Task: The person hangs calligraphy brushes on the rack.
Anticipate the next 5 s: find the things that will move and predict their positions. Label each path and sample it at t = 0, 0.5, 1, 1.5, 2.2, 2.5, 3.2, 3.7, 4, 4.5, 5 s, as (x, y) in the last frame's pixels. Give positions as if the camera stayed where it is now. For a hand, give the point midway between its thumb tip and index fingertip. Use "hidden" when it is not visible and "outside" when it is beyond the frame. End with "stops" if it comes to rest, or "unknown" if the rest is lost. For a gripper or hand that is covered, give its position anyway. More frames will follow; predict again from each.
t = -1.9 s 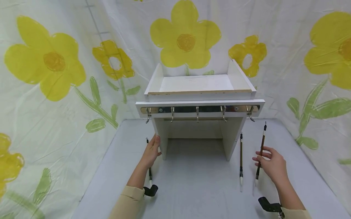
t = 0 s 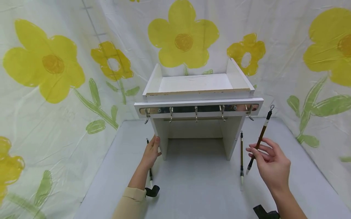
brown calligraphy brush: (259, 144) (247, 147) (238, 150) (230, 152) (225, 155) (225, 154) (220, 143) (218, 141) stops
right hand: (253, 144) (242, 149) (233, 152) (226, 155) (221, 158) (221, 156) (214, 149) (219, 149) (228, 149) (240, 153) (241, 158)

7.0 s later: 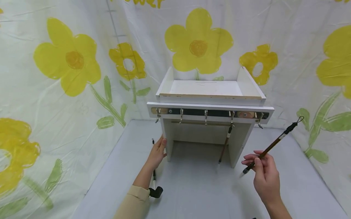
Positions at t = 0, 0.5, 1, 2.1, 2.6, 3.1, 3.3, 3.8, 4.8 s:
brown calligraphy brush: (265, 152) (231, 157) (219, 160) (209, 161) (206, 154) (203, 150) (202, 146) stops
right hand: (252, 155) (222, 168) (211, 171) (203, 171) (198, 164) (198, 163) (201, 163) (210, 159) (242, 138)

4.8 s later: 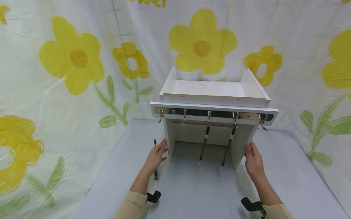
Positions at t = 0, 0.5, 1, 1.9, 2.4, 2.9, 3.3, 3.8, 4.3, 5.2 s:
brown calligraphy brush: (156, 167) (156, 167) (156, 167) (154, 164) (152, 159) (150, 151) (158, 151) (173, 154) (179, 155) (181, 151)
left hand: (164, 141) (155, 152) (153, 161) (152, 162) (151, 159) (151, 151) (160, 152) (173, 157) (179, 158) (180, 154)

